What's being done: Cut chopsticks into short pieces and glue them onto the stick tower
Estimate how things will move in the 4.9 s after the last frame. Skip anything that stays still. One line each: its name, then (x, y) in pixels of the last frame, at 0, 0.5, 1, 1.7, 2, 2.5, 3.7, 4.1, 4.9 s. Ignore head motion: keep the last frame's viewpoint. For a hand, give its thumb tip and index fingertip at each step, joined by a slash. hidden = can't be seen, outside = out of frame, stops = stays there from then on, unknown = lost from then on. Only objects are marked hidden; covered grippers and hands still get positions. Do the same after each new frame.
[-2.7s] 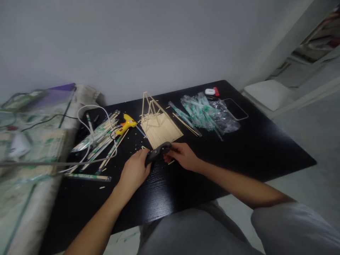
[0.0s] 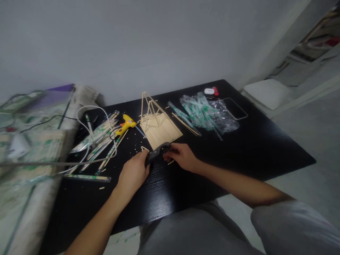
black cutting pliers: (157, 152) (150, 148) (147, 146) (140, 143) (134, 142) (139, 143) (118, 139) (121, 142) (123, 144)
wrapped chopstick pair: (88, 178) (88, 178) (88, 178) (88, 178) (88, 178) (88, 178) (88, 178) (73, 182) (76, 185)
left hand: (147, 161)/(149, 157) (148, 155)/(147, 157) (155, 154)/(155, 163) (149, 150)/(151, 156) (146, 148)/(146, 154) (150, 151)/(148, 154) (117, 148)/(112, 147) (123, 151)/(119, 149) (127, 151)/(121, 149)
right hand: (164, 154)/(165, 156) (163, 152)/(162, 153) (164, 152)/(160, 145) (166, 150)/(164, 142) (168, 148)/(164, 143) (168, 153)/(162, 149) (166, 155)/(165, 157) stops

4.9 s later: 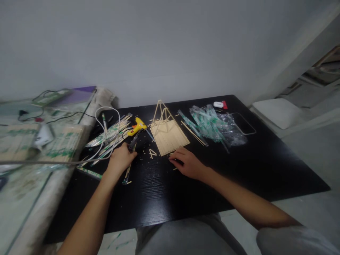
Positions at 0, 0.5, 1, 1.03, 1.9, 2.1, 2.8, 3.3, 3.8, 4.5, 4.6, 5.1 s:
black cutting pliers: (133, 145) (135, 144) (137, 144) (136, 144) (134, 136) (143, 143) (123, 136) (129, 137) (132, 137) (132, 139) (128, 138) (130, 140)
clear and green chopstick wrapper: (129, 169) hidden hidden hidden (142, 159) (156, 166) (170, 160) (166, 159) (164, 158) (161, 159) (159, 160) (164, 161)
bare wooden chopstick: hidden hidden hidden hidden hidden hidden hidden hidden hidden hidden (146, 152) (155, 155)
bare wooden chopstick: hidden hidden hidden hidden hidden hidden hidden hidden hidden hidden (148, 151) (156, 153)
left hand: (135, 152)/(130, 149) (133, 152)/(130, 148) (134, 153)/(130, 148) (134, 153)/(130, 149) (143, 150)/(140, 148) (157, 157)/(152, 154) (142, 142)/(137, 144) (146, 145)/(142, 146) (147, 145)/(144, 147) (144, 145)/(145, 147) (140, 143)/(144, 146) (146, 144)/(145, 148)
right hand: (171, 160)/(170, 162) (132, 212)/(125, 194) (150, 168)/(149, 154) (152, 166)/(149, 154) (167, 156)/(165, 157) (164, 159)/(161, 152) (168, 164)/(165, 166) (162, 164)/(159, 164) (160, 163)/(158, 162) (160, 162)/(158, 163) (160, 163)/(157, 164) (166, 163)/(165, 167)

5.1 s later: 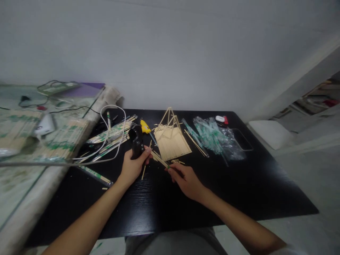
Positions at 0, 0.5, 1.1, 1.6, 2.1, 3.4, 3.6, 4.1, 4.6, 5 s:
black cutting pliers: (137, 142) (116, 135) (143, 141) (138, 138) (138, 137) (163, 158) stops
clear and green chopstick wrapper: (167, 166) (214, 139) hidden hidden hidden hidden hidden hidden hidden hidden
bare wooden chopstick: (159, 159) (146, 145) (162, 179) (138, 177) (140, 191) stops
bare wooden chopstick: (160, 158) (146, 146) (164, 179) (171, 169) (188, 178) (176, 156) (177, 156) (177, 157) (175, 156) (177, 159)
left hand: (152, 148)/(149, 151) (135, 138)/(133, 141) (155, 150)/(150, 158) (144, 149)/(138, 151) (144, 143)/(141, 149) (159, 165)/(160, 160) (159, 165)/(160, 160) (157, 164)/(157, 165) (155, 165)/(155, 166) (156, 165)/(159, 164)
right hand: (169, 169)/(167, 173) (215, 140)/(214, 146) (158, 180)/(161, 183) (171, 164)/(168, 168) (174, 166)/(173, 162) (173, 157)/(173, 162) (173, 157)/(174, 163) (172, 157)/(174, 163) (173, 157)/(173, 160) (175, 159)/(177, 167)

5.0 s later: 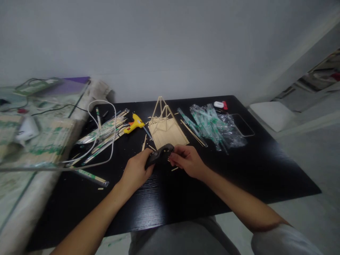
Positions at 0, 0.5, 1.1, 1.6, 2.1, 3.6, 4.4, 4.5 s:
black cutting pliers: (159, 154) (159, 155) (157, 153) (158, 153) (156, 152) (147, 145) (156, 150) (157, 151)
bare wooden chopstick: (171, 154) (169, 157) (166, 154) (167, 154) (165, 154) (160, 156) (168, 146) (168, 146)
left hand: (152, 161)/(154, 159) (152, 161)/(153, 163) (153, 159)/(154, 159) (154, 159)/(156, 157) (158, 159)/(156, 162) (157, 155)/(155, 155) (154, 156)/(155, 152) (155, 157)/(156, 153)
right hand: (168, 154)/(172, 161) (168, 154)/(167, 161) (166, 151)/(168, 155) (167, 151)/(167, 158) (167, 149)/(167, 155) (161, 159)/(159, 158) (169, 149)/(168, 152) (168, 148)/(169, 153)

